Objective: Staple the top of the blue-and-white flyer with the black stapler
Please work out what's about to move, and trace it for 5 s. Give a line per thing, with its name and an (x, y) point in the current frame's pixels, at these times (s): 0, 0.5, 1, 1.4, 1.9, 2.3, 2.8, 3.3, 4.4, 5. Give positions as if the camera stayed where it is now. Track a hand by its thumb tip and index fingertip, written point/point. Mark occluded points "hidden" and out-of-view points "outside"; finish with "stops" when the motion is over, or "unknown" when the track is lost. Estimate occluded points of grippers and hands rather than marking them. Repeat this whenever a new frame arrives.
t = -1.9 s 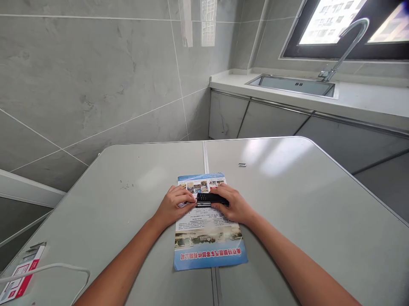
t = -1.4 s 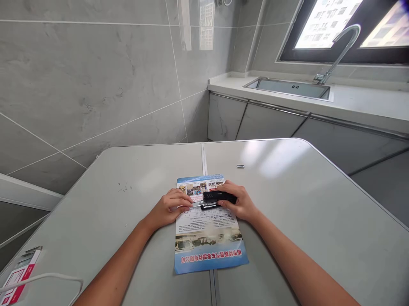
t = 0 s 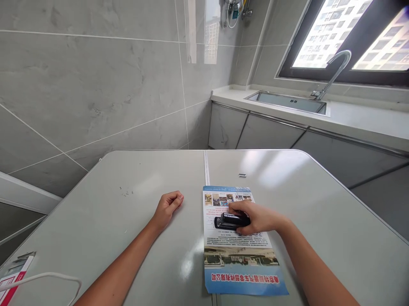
black stapler with orange tip: (233, 222) (247, 220) (253, 222) (253, 222) (244, 231) (230, 240) (193, 239) (169, 230) stops
blue-and-white flyer: (236, 235) (251, 234) (255, 234) (255, 234) (249, 241) (237, 248) (196, 249) (171, 241) stops
small strip of staples: (242, 176) (242, 176) (242, 176) (242, 176) (242, 176) (242, 176) (242, 176) (242, 176) (176, 178) (166, 181)
left hand: (183, 195)/(177, 206) (185, 197)/(174, 207) (175, 188)/(167, 203) (173, 186)/(167, 202) (198, 211)/(201, 207) (196, 213)/(201, 212) (173, 200)/(176, 202) (154, 194)/(161, 190) (155, 191)/(143, 200) (156, 191)/(143, 200)
right hand: (241, 230)/(242, 220) (258, 242)/(253, 221) (290, 173)/(296, 190) (268, 204)/(256, 204) (251, 240)/(236, 234) (237, 247)/(221, 241) (196, 246)/(182, 237) (170, 238)/(162, 218) (178, 178)/(175, 179) (172, 177)/(168, 175)

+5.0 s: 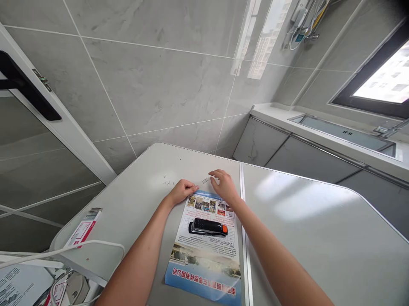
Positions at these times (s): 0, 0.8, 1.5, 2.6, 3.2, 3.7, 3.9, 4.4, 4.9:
black stapler with orange tip: (208, 228) (208, 228) (208, 228) (208, 228) (209, 229) (227, 239) (243, 241) (254, 243) (253, 227)
blue-and-white flyer: (207, 241) (207, 241) (207, 241) (207, 238) (208, 241) (227, 252) (243, 254) (255, 253) (255, 253)
left hand: (199, 188)/(186, 192) (199, 188)/(185, 191) (198, 188)/(185, 192) (205, 188)/(204, 192) (208, 191)/(208, 193) (214, 200)/(219, 195) (216, 205)/(222, 200) stops
right hand: (213, 178)/(208, 176) (257, 203)/(255, 204) (255, 203)/(251, 201) (233, 234)/(231, 233) (233, 237)/(225, 238) (253, 249)/(246, 250) (268, 249)/(263, 253) (258, 240)/(254, 226) (250, 233)/(247, 220)

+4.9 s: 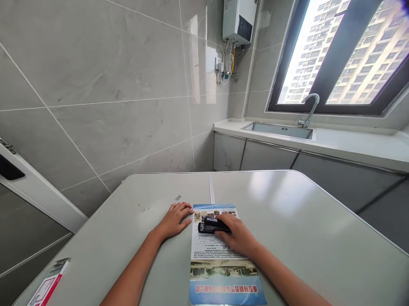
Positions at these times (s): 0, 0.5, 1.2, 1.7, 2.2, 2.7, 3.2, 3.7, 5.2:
black stapler with orange tip: (215, 226) (214, 226) (214, 227) (214, 228) (214, 227) (214, 228) (215, 227) (217, 221) (218, 236)
left hand: (190, 220)/(194, 214) (190, 220)/(194, 214) (191, 220)/(195, 218) (199, 236)/(201, 230) (200, 239)/(199, 232) (199, 239)/(200, 234) (200, 239)/(199, 232) (199, 223)/(200, 208) (196, 211)/(200, 205)
right hand: (218, 233)/(214, 222) (216, 232)/(211, 220) (223, 230)/(227, 226) (225, 228)/(228, 227) (226, 227)/(233, 230) (226, 227)/(231, 231) (218, 234)/(214, 222) (226, 226)/(218, 220) (221, 242)/(220, 232)

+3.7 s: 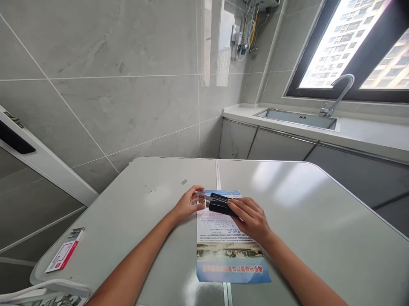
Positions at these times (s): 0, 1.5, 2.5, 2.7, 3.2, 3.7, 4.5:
black stapler with orange tip: (224, 206) (222, 220) (220, 221) (219, 222) (220, 221) (221, 220) (224, 221)
small strip of staples: (184, 182) (184, 182) (184, 182) (184, 182) (184, 182) (184, 182) (252, 183)
left hand: (205, 206)/(206, 192) (202, 195)/(206, 189) (205, 214)/(205, 209) (205, 216)/(204, 210) (207, 217)/(203, 210) (197, 196)/(201, 201) (184, 190)/(188, 191)
right hand: (233, 212)/(226, 205) (226, 226)/(226, 216) (216, 234)/(205, 219) (217, 233)/(205, 219) (217, 234)/(206, 221) (224, 222)/(215, 210) (249, 193)/(251, 186)

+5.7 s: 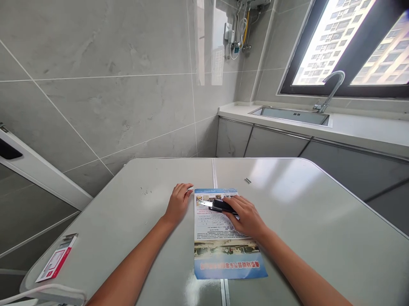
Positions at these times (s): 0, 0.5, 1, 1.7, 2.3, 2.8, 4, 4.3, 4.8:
black stapler with orange tip: (224, 207) (222, 206) (221, 208) (227, 211) (222, 208) (254, 190) (248, 203) (244, 198) (241, 198)
left hand: (191, 190)/(195, 187) (205, 205)/(208, 203) (206, 208)/(210, 204) (205, 215)/(208, 204) (207, 209)/(207, 201) (204, 209)/(204, 196) (204, 210)/(206, 198) (205, 212)/(206, 201) (205, 213)/(207, 201)
right hand: (225, 211)/(220, 201) (224, 211)/(220, 201) (224, 212)/(219, 204) (225, 216)/(220, 207) (224, 210)/(221, 201) (253, 193)/(252, 187) (243, 206)/(235, 199) (241, 201)/(232, 191) (240, 201)/(230, 192)

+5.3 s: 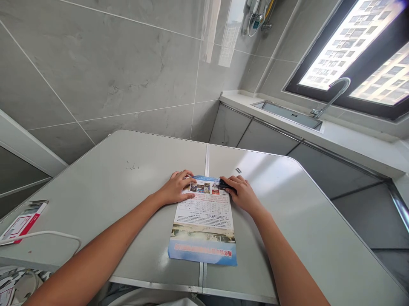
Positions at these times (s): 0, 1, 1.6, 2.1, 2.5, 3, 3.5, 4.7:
black stapler with orange tip: (229, 185) (237, 182) (196, 209) (220, 204) (232, 204) (232, 204) (231, 204) (218, 212)
blue-and-white flyer: (204, 217) (204, 217) (207, 220) (229, 215) (237, 213) (237, 213) (237, 214) (227, 222)
left hand: (193, 195)/(197, 184) (192, 192)/(194, 182) (190, 184)/(194, 182) (190, 182)/(192, 181) (191, 183)/(193, 182) (188, 176)/(190, 178) (189, 180)/(191, 181) (200, 189)/(204, 186)
right hand: (229, 188)/(220, 179) (243, 186)/(242, 184) (201, 214)/(201, 205) (224, 212)/(224, 203) (244, 195)/(242, 191) (264, 182)/(268, 188) (238, 215)/(227, 199) (226, 218)/(217, 208)

